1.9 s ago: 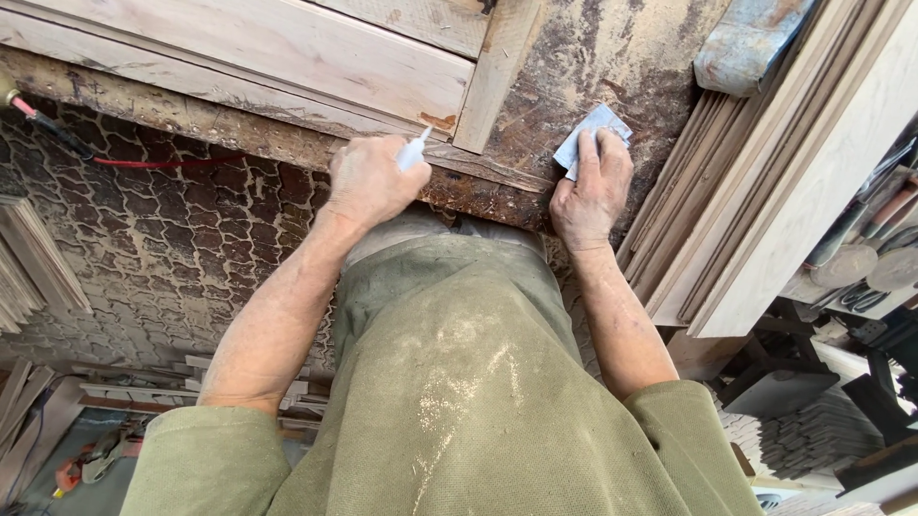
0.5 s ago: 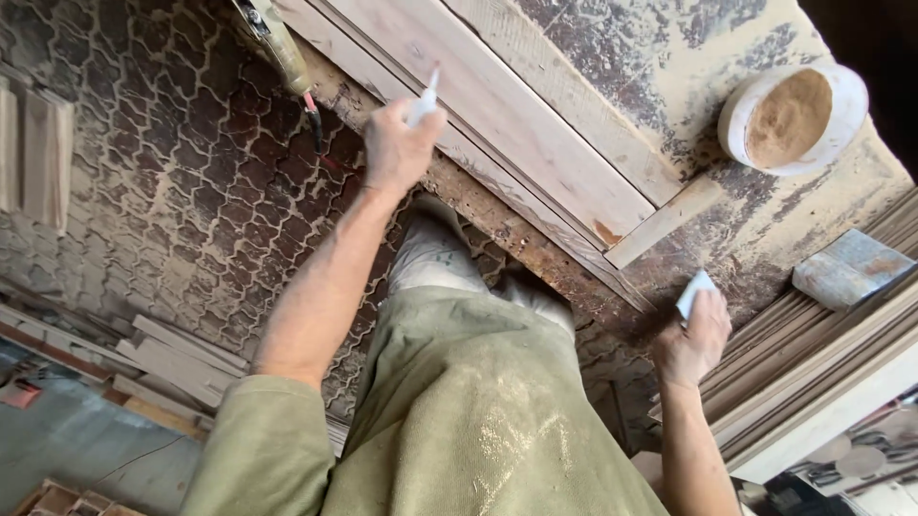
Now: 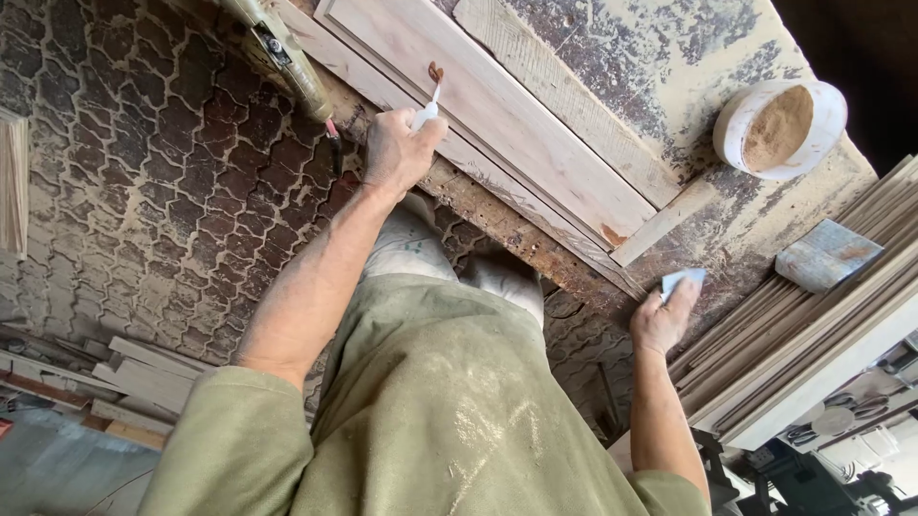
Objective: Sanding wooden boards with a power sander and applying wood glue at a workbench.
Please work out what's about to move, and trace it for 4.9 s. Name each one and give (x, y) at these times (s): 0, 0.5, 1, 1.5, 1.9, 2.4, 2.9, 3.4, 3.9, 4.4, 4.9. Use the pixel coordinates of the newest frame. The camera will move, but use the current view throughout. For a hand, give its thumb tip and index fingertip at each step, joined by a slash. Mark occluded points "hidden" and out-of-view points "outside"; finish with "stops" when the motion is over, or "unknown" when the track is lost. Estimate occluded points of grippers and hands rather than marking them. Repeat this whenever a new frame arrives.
small white glue bottle: (425, 116) (539, 240) (703, 284) (710, 295) stops
small blue scraper card: (683, 281) (691, 321) stops
power sander with yellow disc: (273, 40) (273, 40) (273, 40) outside outside outside (331, 48) (542, 184) (550, 222) (557, 233) (562, 208)
left hand: (436, 125)/(430, 138) (537, 260)/(539, 235) (521, 256)/(519, 229) outside (212, 22)/outside outside/(199, 14) (357, 103)/(323, 45) (518, 226)/(513, 158) (523, 260)/(522, 213) (530, 267)/(530, 221) (533, 245)/(528, 201)
right hand: (661, 295)/(687, 281) (625, 293)/(677, 285) (681, 272)/(714, 271) (590, 289)/(602, 280) (282, 185)/(300, 155) (212, 211)/(239, 151) (334, 247)/(350, 199) (593, 279)/(623, 272) (616, 285)/(654, 284) (619, 281)/(657, 279) (620, 274)/(660, 268)

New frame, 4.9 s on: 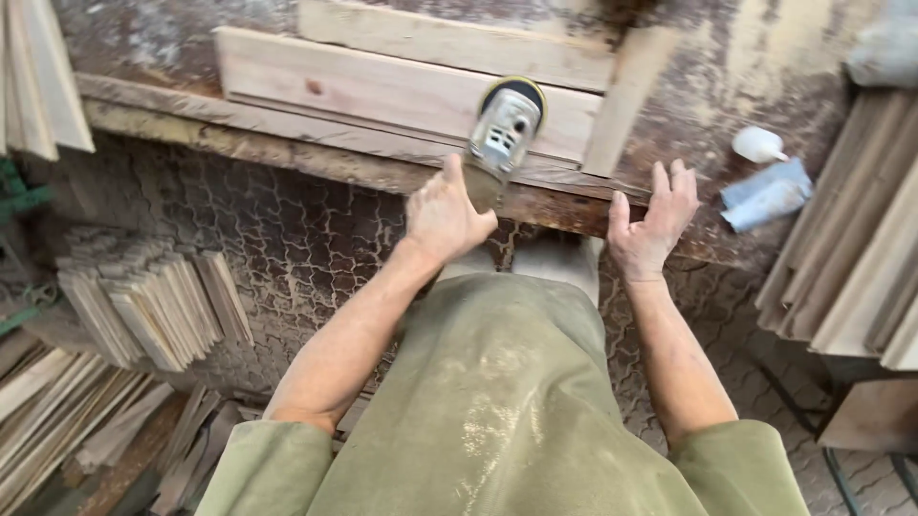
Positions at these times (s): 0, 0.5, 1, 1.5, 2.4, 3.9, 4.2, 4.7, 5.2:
power sander with yellow disc: (492, 161) (256, 145) (306, 174) (423, 197) (237, 190) (324, 112) (368, 116) (491, 198) (241, 178)
left hand: (486, 210)/(460, 172) (302, 181)/(240, 155) (327, 215)/(293, 194) (429, 243)/(396, 202) (267, 221)/(236, 198) (370, 154)/(301, 119) (403, 162)/(334, 122) (488, 242)/(465, 204) (284, 207)/(238, 183)
right hand: (613, 192)/(653, 162) (587, 143)/(671, 100) (583, 141)/(669, 103) (581, 127)/(643, 92) (580, 120)/(658, 80) (609, 175)/(648, 136) (662, 168)/(689, 142) (571, 146)/(584, 103) (586, 130)/(595, 87)

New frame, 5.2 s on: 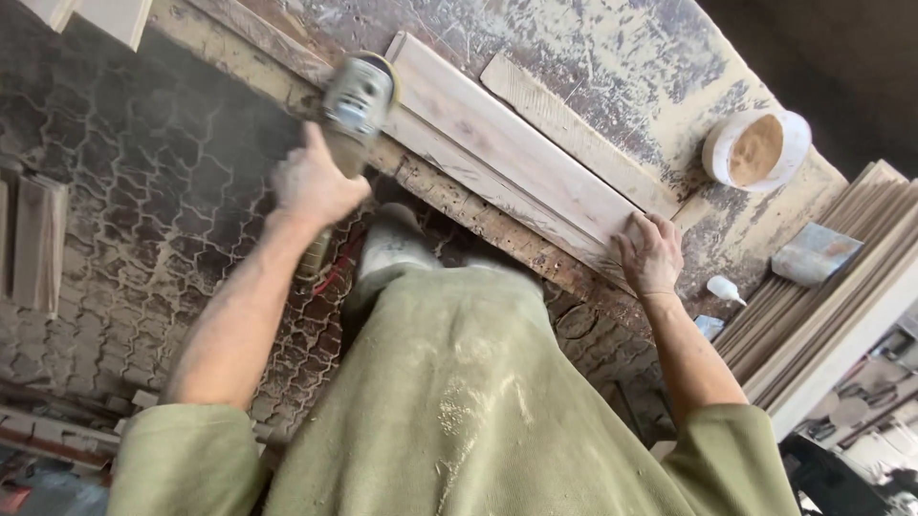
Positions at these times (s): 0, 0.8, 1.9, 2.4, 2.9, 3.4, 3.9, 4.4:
power sander with yellow disc: (347, 136) (174, 248) hidden (327, 211) (339, 245) (266, 298) (216, 242) (295, 106)
pale wooden board with knots: (514, 146) (557, 150) hidden hidden hidden hidden hidden hidden
pale wooden board with oval grain: (846, 337) (846, 337) (846, 337) (893, 348) (853, 322) (483, 168) (438, 143) (463, 150)
left hand: (359, 181)/(313, 132) (199, 262)/(166, 229) unknown
right hand: (614, 236)/(635, 212) (542, 157)/(565, 161) (549, 197)/(551, 174) (790, 366)/(868, 383) (737, 386)/(805, 373) (472, 214)/(494, 176) (483, 217)/(500, 184) (543, 271)/(566, 247)

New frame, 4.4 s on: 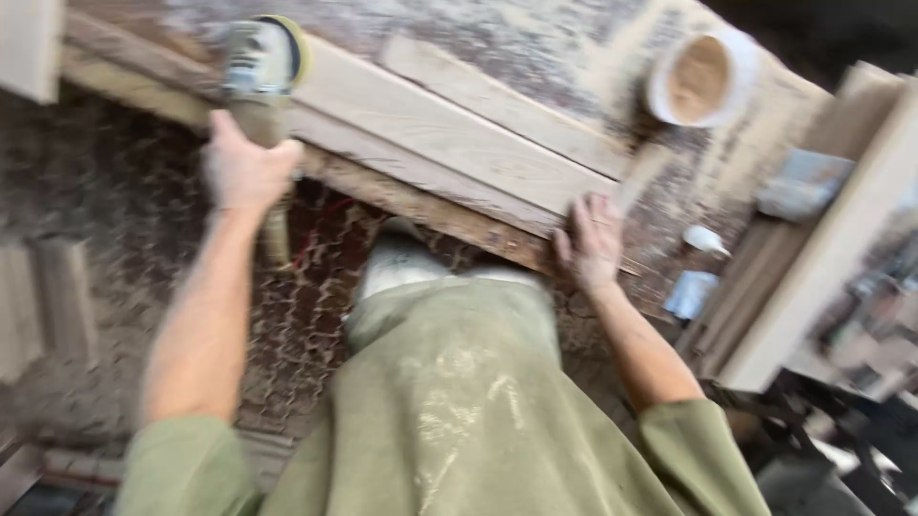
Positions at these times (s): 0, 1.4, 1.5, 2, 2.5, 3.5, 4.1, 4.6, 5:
power sander with yellow disc: (258, 107) (277, 96) (243, 82) (482, 185) (372, 151) (472, 187) (343, 141) (503, 217) (270, 140)
left hand: (293, 152)/(238, 117) (295, 145)/(249, 102) (268, 128)/(216, 86) (472, 227)/(444, 175) (383, 193)/(341, 149) (457, 225)/(435, 181) (351, 183)/(308, 142) (477, 251)/(468, 211) (292, 179)/(237, 141)
right hand: (554, 229)/(573, 199) (573, 190)/(598, 213) (575, 186)/(599, 210) (629, 163)/(616, 185) (604, 171)/(627, 194) (601, 160)/(623, 182) (591, 154)/(610, 180) (592, 162)/(615, 184) (605, 159)/(629, 183)

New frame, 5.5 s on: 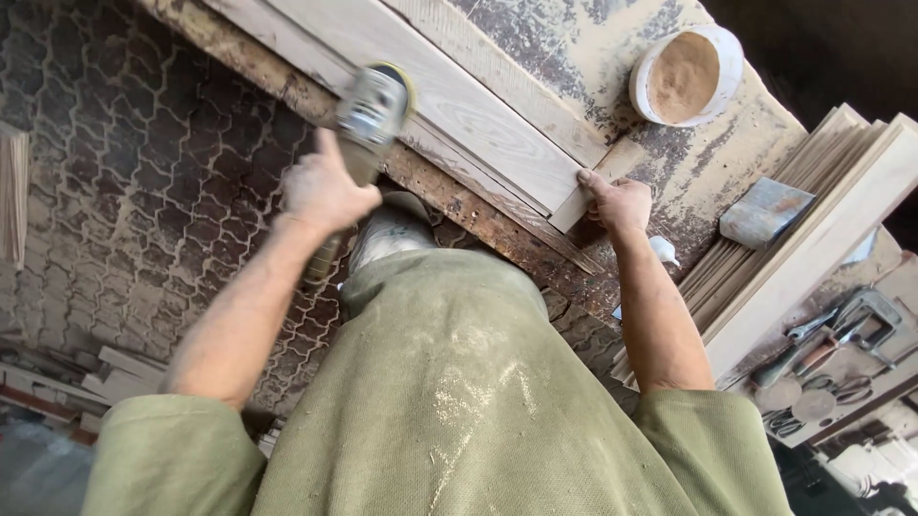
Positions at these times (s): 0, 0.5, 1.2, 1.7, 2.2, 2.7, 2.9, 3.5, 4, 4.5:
power sander with yellow disc: (360, 143) (480, 207) (159, 117) (90, 197) (130, 212) (85, 166) (151, 179) (213, 241) (147, 268) (69, 195)
pale wooden board with oval grain: (430, 89) (430, 89) (464, 102) (480, 83) outside hidden hidden hidden hidden hidden
plain pale wooden board: (810, 251) (810, 251) (810, 251) (810, 251) (810, 251) (810, 251) (810, 251) (837, 341) (442, 173) (375, 81)
left hand: (368, 188)/(331, 140) (450, 239)/(444, 199) (188, 143)/(166, 109) (119, 212)/(103, 192) (147, 219)/(137, 202) (113, 163)/(118, 135) (168, 155)/(179, 136) (230, 235)/(229, 222) (164, 271)/(155, 253) (142, 199)/(91, 171)
right hand: (583, 174)/(599, 200) (586, 175)/(602, 200) (460, 99)/(488, 66) (472, 79)/(493, 83) outside (224, 68)/(218, 54) (538, 143)/(552, 114) (720, 331)/(811, 351) (431, 205)/(447, 142) (391, 137)/(406, 88)

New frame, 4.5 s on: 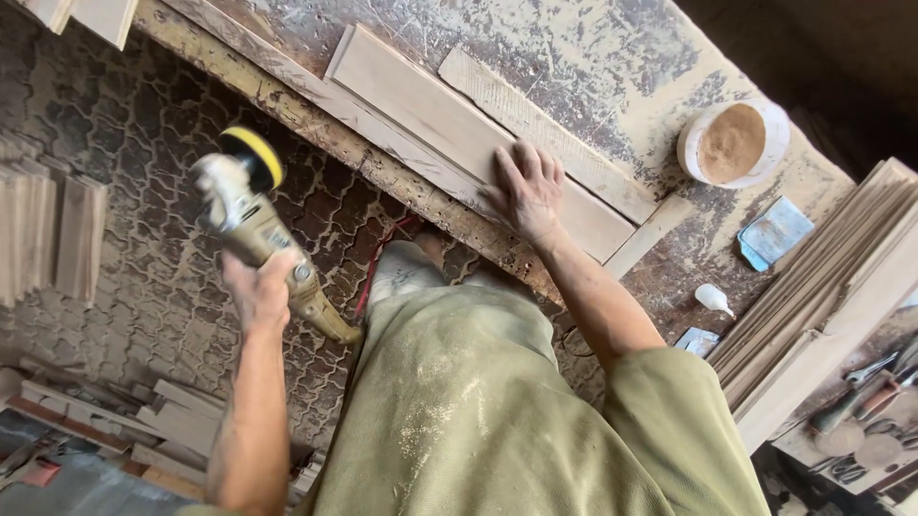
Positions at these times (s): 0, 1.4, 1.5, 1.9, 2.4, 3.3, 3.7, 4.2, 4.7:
power sander with yellow disc: (260, 238) (529, 209) (479, 176) (383, 124) (539, 266) (549, 263) (484, 223) (304, 126) (509, 251)
left hand: (308, 241)/(273, 220) (513, 243)/(498, 200) (473, 211)/(446, 166) (394, 168)/(361, 126) (510, 290)/(506, 256) (522, 278)/(513, 251) (464, 254)/(454, 218) (328, 166)/(287, 134) (482, 278)/(478, 241)
right hand: (482, 190)/(499, 151) (612, 256)/(653, 241) (621, 246)/(660, 237) (617, 223)/(657, 231) (612, 222)/(650, 232) (613, 215)/(656, 224) (613, 219)/(655, 226) (610, 216)/(653, 222) (613, 215)/(661, 219)

